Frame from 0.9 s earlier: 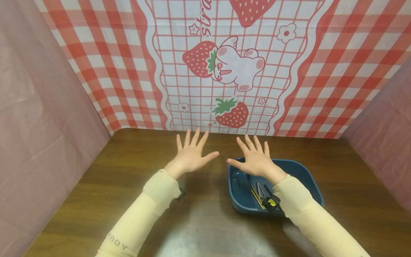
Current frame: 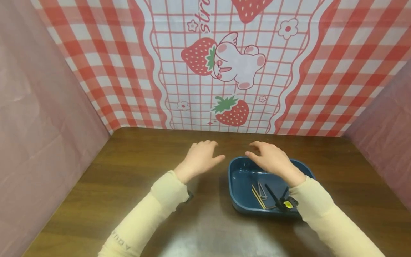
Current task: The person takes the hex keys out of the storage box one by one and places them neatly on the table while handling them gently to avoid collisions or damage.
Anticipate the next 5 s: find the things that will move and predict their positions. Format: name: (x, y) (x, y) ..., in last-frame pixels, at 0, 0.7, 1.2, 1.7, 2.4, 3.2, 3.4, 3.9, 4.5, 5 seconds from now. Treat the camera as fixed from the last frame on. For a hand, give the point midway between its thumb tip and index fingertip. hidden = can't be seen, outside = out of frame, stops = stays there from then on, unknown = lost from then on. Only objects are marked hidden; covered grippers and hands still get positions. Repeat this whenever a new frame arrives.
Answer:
small silver hex key: (260, 191) (260, 191) (260, 191) hidden hidden (265, 180) (263, 177) (257, 176) (255, 179) (246, 172)
left hand: (225, 150) (264, 185) (266, 188) (265, 193) (263, 189) (265, 187) (263, 186) (259, 181) (259, 179) (249, 172)
right hand: (251, 149) (294, 165) (308, 173) (315, 178) (313, 177) (311, 175) (311, 175) (311, 177) stops

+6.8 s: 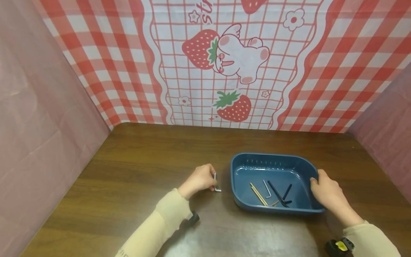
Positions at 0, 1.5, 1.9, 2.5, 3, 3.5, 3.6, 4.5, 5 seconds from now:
left hand: (219, 180) (218, 179) (223, 178) (248, 165) (278, 182) (284, 193) (284, 193) (285, 195) (281, 193)

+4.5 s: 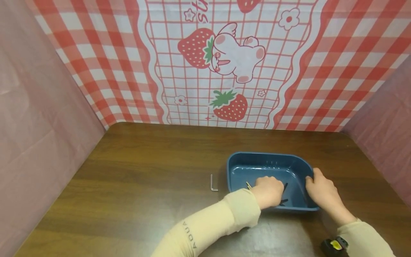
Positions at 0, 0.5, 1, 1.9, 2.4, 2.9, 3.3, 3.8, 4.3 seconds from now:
small silver hex key: hidden hidden hidden hidden hidden hidden hidden (272, 176) (267, 168)
left hand: (281, 194) (277, 192) (277, 193) (274, 194) (271, 189) (269, 192) (268, 190) (268, 179) (269, 175)

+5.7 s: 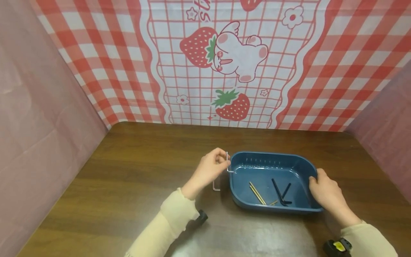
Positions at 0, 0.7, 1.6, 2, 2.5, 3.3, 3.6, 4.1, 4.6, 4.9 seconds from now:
small silver hex key: (227, 163) (212, 175) (209, 185) stops
left hand: (233, 160) (217, 171) (214, 180) (214, 180) (214, 179) (224, 171) (233, 169) (257, 176) (279, 186) (286, 191)

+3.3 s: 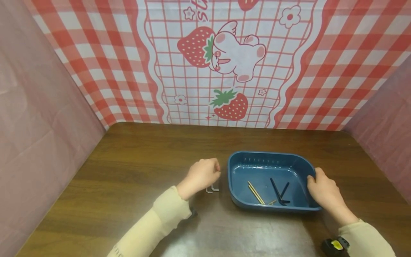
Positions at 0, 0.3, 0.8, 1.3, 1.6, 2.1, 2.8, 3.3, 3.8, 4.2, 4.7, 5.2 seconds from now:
black hex key: (277, 193) (277, 193) (277, 193) (277, 193) (277, 193) hidden hidden hidden hidden hidden (284, 186) (280, 174)
left hand: (222, 171) (232, 169) (255, 175) (278, 185) (285, 190) (288, 194) (286, 194) (284, 193) (283, 192) (283, 193) (279, 189) (281, 178)

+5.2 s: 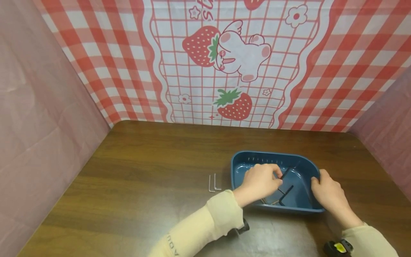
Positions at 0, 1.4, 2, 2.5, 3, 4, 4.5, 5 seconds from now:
black hex key: (284, 175) (241, 168) (216, 169) (206, 176) (205, 182) stops
left hand: (285, 178) (244, 169) (220, 170) (209, 178) (208, 182) stops

